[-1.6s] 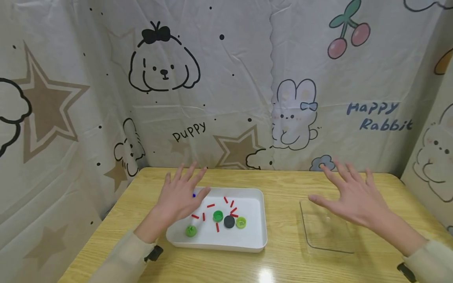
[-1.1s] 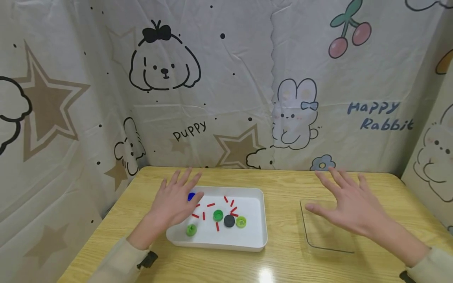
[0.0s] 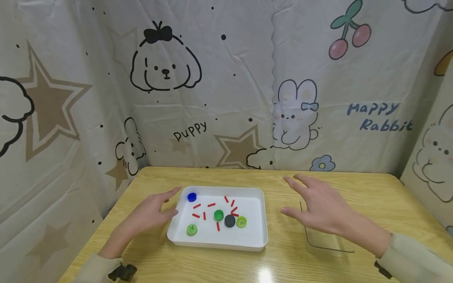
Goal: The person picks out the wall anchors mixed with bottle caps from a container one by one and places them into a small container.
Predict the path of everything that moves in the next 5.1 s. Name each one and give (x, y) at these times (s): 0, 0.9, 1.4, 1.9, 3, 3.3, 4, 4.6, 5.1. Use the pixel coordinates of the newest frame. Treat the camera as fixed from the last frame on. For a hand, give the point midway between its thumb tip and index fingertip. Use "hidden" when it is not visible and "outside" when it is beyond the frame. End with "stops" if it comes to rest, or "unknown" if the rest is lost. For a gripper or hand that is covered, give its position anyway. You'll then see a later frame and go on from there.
left hand: (181, 197) (179, 206) (179, 210) stops
right hand: (281, 190) (262, 196) (251, 203) (245, 204) (236, 204) stops

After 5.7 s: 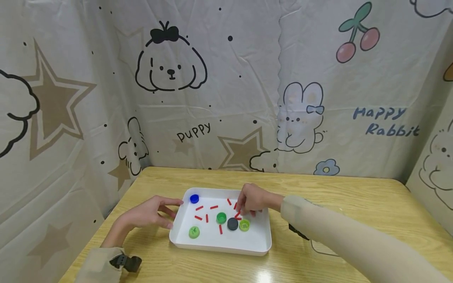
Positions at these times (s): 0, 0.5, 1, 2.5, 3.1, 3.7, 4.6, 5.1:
red wall anchor: (238, 214) (238, 214) (240, 208) (277, 195) (298, 199) (315, 206) (318, 213) (317, 214)
right hand: (239, 210) (239, 210) (242, 206) (279, 195) (299, 199) (316, 206) (319, 212) (318, 213)

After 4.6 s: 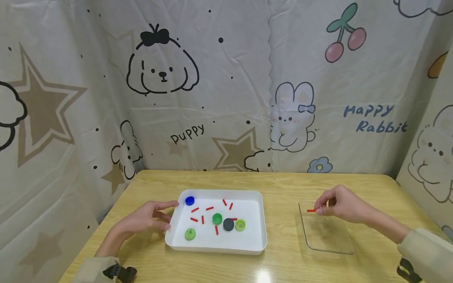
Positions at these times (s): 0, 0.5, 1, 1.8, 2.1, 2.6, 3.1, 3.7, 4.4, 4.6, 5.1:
red wall anchor: (311, 211) (310, 211) (309, 212) (310, 222) (310, 222) (310, 222) (310, 222) (310, 222) hidden hidden hidden
right hand: (313, 209) (312, 211) (311, 212) (304, 205) (293, 203) (276, 202) (261, 200) (245, 201) (235, 203) (233, 205) (231, 211)

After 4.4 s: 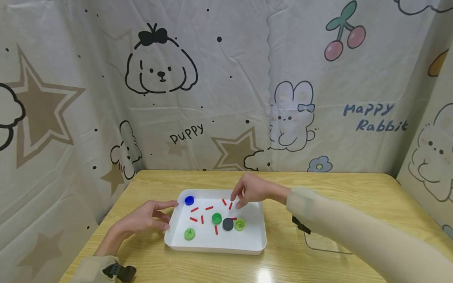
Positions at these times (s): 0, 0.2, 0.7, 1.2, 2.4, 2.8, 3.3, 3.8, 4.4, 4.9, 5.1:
red wall anchor: (234, 219) (234, 219) (234, 219) (234, 219) (232, 216) (233, 216) (232, 215) (232, 216) (231, 213) (233, 207) (236, 206)
right hand: (234, 202) (233, 205) (231, 210) (231, 214) (234, 210) (235, 212) (234, 212) (234, 212) (235, 209) (238, 205) (240, 204)

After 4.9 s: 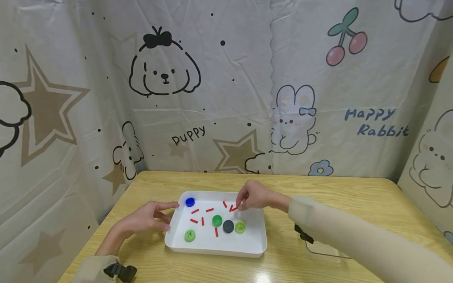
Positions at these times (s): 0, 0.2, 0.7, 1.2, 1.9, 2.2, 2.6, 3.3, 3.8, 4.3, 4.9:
red wall anchor: (234, 209) (237, 208) (244, 201) (257, 197) (287, 199) (299, 204) (313, 209) (314, 217) (312, 221) (314, 230) (314, 230)
right hand: (239, 207) (241, 206) (248, 201) (259, 197) (288, 199) (301, 204) (313, 209) (315, 216) (314, 220) (311, 216) (288, 207)

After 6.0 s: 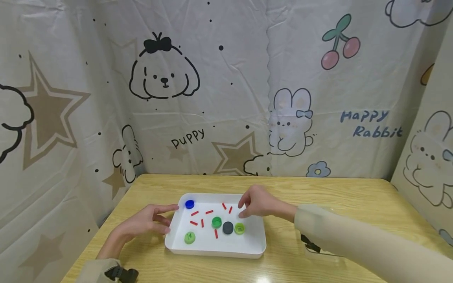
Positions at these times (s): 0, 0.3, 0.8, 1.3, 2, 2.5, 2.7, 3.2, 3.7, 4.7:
right hand: (239, 211) (234, 210) (231, 210) (229, 211) (234, 213) (231, 210) (231, 211) (229, 214) stops

